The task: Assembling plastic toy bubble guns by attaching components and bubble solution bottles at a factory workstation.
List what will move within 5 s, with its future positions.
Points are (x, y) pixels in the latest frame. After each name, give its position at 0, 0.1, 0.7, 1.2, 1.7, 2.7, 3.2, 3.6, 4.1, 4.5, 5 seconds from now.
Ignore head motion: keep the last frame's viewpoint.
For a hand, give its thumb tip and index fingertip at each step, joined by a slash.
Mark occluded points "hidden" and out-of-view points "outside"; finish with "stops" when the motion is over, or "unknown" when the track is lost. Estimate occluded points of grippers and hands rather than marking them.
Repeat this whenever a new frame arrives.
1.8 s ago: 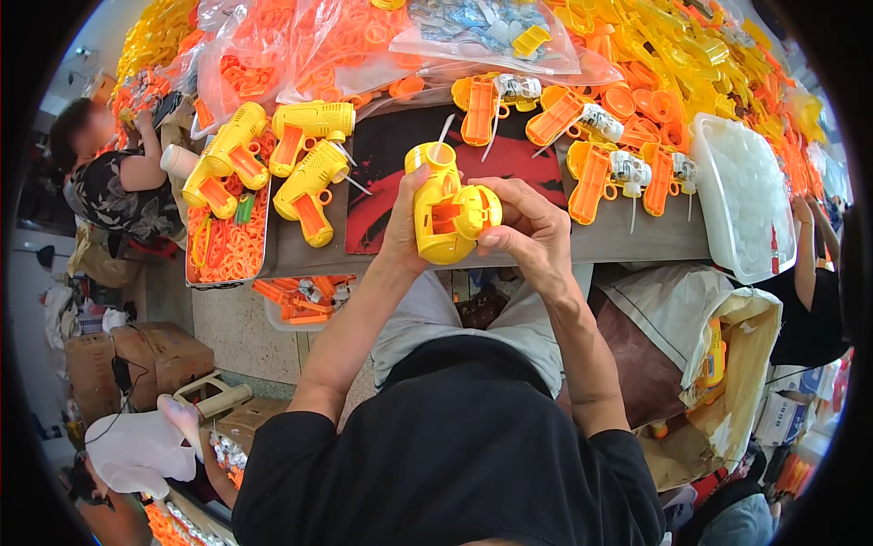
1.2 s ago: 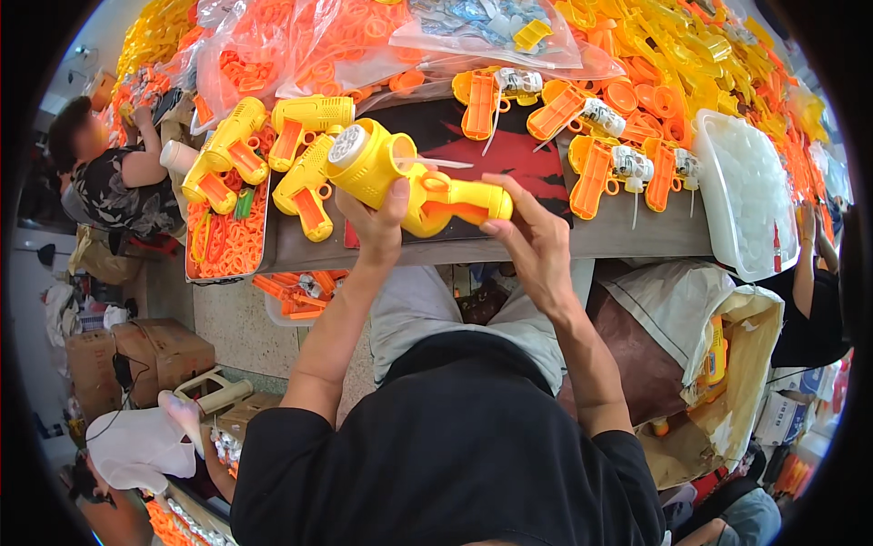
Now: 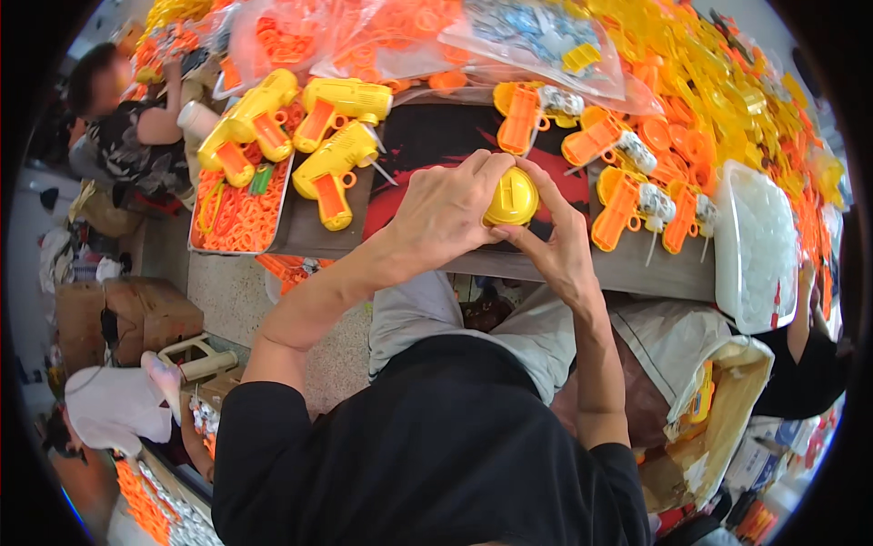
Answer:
yellow toy bubble gun: (509, 198) (498, 199) (424, 124) stops
half-built yellow and orange bubble gun: (529, 109) (529, 109) (529, 109) (537, 101) (505, 192) (511, 180) (510, 173) (516, 169) stops
translucent white bottle connector cap: hidden hidden hidden hidden hidden (572, 238) (555, 225) (550, 222) (543, 223) (530, 218) (516, 195)
left hand: (501, 234)/(507, 162) (490, 227)/(486, 154) (407, 132)/(381, 110) (527, 139)/(540, 92) (473, 242)/(487, 212) (483, 224)/(497, 216) (489, 242)/(501, 238) (526, 221)/(529, 211) (531, 224)/(533, 214) (520, 237)/(530, 210) (514, 204)/(529, 181)
right hand: (497, 234)/(523, 161) (499, 237)/(524, 163) (509, 226)/(508, 203) (567, 243)/(565, 232) (722, 241)/(730, 235) (577, 245)/(575, 235) (565, 231)/(560, 207) (568, 222)/(550, 202) (556, 225)/(549, 203) (532, 233)/(542, 216) (530, 240)/(538, 235)

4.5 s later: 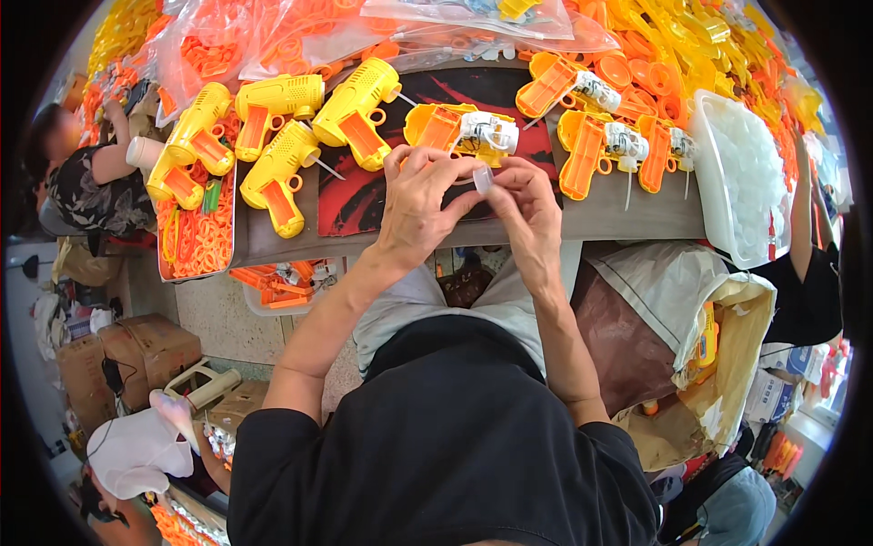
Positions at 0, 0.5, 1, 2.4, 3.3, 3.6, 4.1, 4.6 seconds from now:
half-built yellow and orange bubble gun: (456, 132) (458, 130) (449, 131) (446, 128) (457, 131) (455, 128) (445, 99) (436, 94)
translucent white bottle connector cap: (483, 179) (462, 157) (451, 179) (479, 159) (485, 156) (485, 155) (478, 120) hidden
left hand: (476, 201)/(480, 170) (463, 167)/(474, 140) (448, 197)/(455, 166) (459, 172)/(469, 149) (467, 164)/(468, 141) (462, 169)/(464, 150) (458, 137)/(465, 109) (538, 94)/(559, 56)
right hand: (488, 194)/(496, 174) (486, 202)/(493, 195) (481, 134)/(490, 109) (477, 132)/(479, 111) (476, 205)/(486, 196) (526, 186)/(531, 181) (612, 185)/(618, 182) (546, 199)/(557, 171)

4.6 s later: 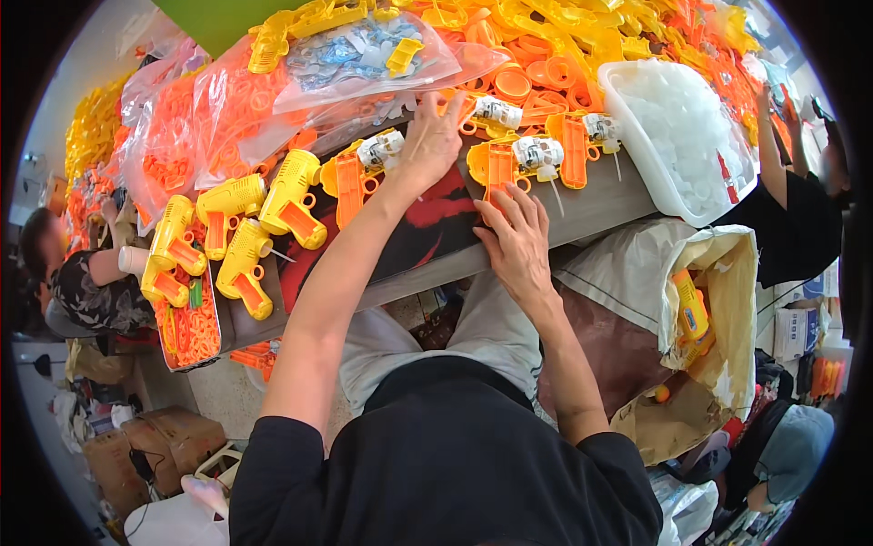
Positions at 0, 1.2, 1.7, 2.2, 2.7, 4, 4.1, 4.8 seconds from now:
yellow and orange bubble gun with white motor: (467, 112) (399, 204) (398, 205) (391, 202) (394, 200) (394, 204) (394, 204) (401, 197)
translucent white bottle connector cap: hidden hidden (474, 220) (457, 229) (459, 236) (414, 245) (415, 246) (429, 216)
left hand: (451, 135)/(459, 92) (383, 260)/(377, 225) (394, 278)/(400, 269) (430, 240)/(431, 229) (432, 241)/(434, 233) (414, 259)/(418, 230) (413, 261)/(417, 231) (421, 229)/(424, 211)
right hand: (479, 232)/(480, 203) (644, 111)/(651, 99) (490, 210)/(475, 193) (474, 228)/(453, 210) (476, 232)/(454, 221) (448, 204)/(460, 190) (441, 196)/(453, 180) (428, 194)/(435, 174)

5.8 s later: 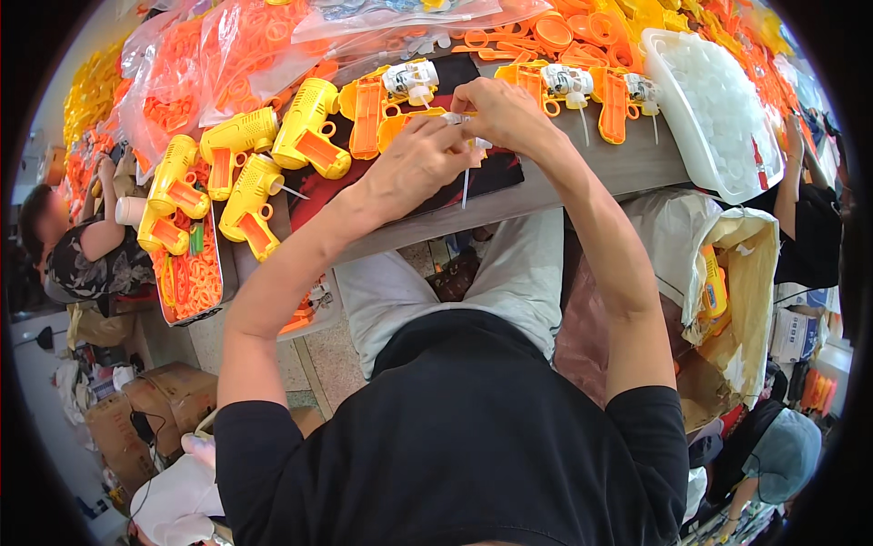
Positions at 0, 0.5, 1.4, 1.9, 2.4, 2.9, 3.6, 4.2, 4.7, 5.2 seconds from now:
half-built yellow and orange bubble gun: (381, 97) (381, 97) (381, 97) (381, 97) (381, 97) (385, 94) (416, 57) stops
yellow and orange bubble gun with white motor: (431, 130) (431, 135) (435, 133) (425, 143) (430, 161) (428, 168) (423, 140) (414, 144) (415, 146) (401, 169)
translucent white bottle connector cap: (467, 157) (465, 156) (465, 154) (426, 153) (455, 178) (459, 185) (451, 158) (450, 164) (452, 165) (450, 175)
left hand: (459, 169)/(475, 157) (440, 167)/(433, 128) (434, 159)/(440, 131) (418, 145)/(438, 104) (430, 170)/(448, 138) (441, 211)/(443, 156) (425, 180)/(433, 134) (430, 192)/(436, 163) (441, 198)/(438, 155) (411, 113)/(373, 57)
right hand: (459, 131)/(465, 112) (452, 134)/(462, 113) (502, 178)/(507, 161) (459, 159)/(464, 82) (487, 174)/(463, 124) (412, 93)/(393, 68) (590, 137)/(583, 124) outside outside (487, 110)/(461, 105)

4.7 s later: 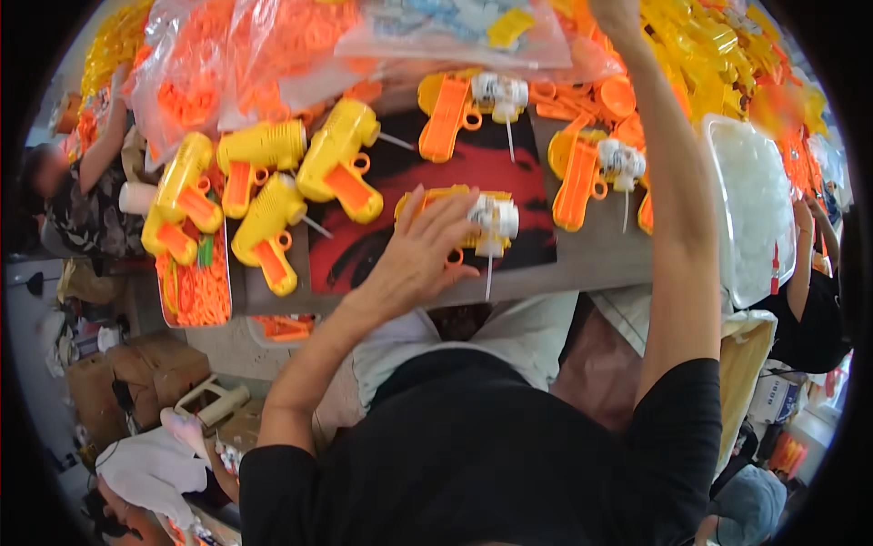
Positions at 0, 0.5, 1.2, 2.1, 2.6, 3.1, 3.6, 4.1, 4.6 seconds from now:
yellow and orange bubble gun with white motor: (457, 220) (445, 257) (439, 233) (435, 236) stops
yellow gun shell half: hidden (434, 168) (462, 218) (462, 224) stops
left hand: (470, 269)/(477, 229) (470, 208)/(434, 120) (453, 244)/(476, 188) (444, 248)/(475, 194) (442, 252)/(477, 200) (444, 255)/(474, 204) (442, 252)/(475, 196) (440, 254)/(479, 199) (442, 255)/(484, 197)
right hand: outside (545, 213)/(516, 189) (495, 244)/(506, 174) (493, 249)/(496, 187) (492, 251)/(495, 190) stops

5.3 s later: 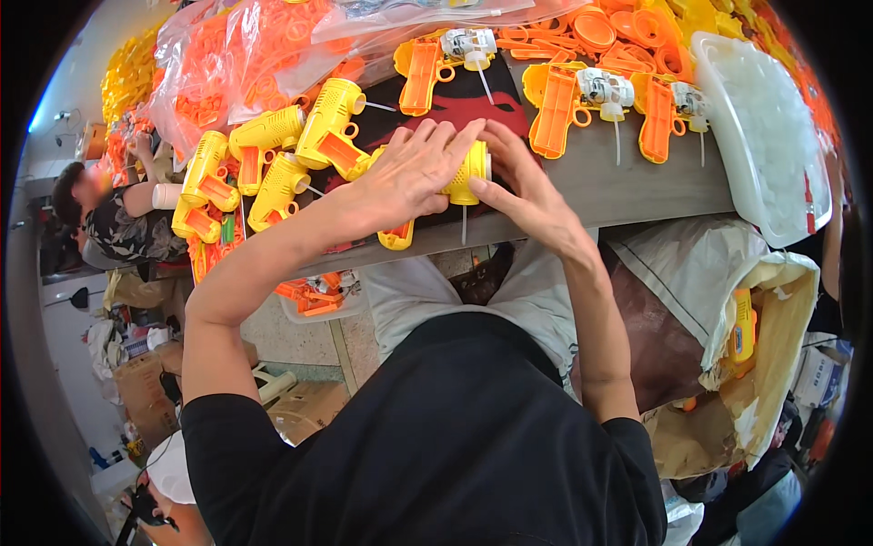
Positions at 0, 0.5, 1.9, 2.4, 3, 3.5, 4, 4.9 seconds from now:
yellow and orange bubble gun with white motor: (431, 186) (431, 171) (436, 179) (406, 186) (407, 173) (353, 146) (398, 154) (360, 158)
yellow gun shell half: (458, 173) (436, 159) (432, 176) (404, 185) (404, 169) (348, 152) (393, 160) (355, 162)
left hand: (439, 193)/(482, 121) (392, 165)/(369, 126) (451, 204)/(426, 145) (425, 211)/(390, 152) (410, 210)/(389, 134) (377, 158)/(355, 115) (382, 146)/(414, 128) (402, 177)/(351, 105)
right hand: (469, 185)/(486, 121) (470, 182)/(478, 138) (437, 204)/(436, 138) (414, 195)/(418, 131) (418, 199)/(405, 103) (433, 184)/(431, 138) (422, 213)/(423, 140) (441, 200)/(447, 148)

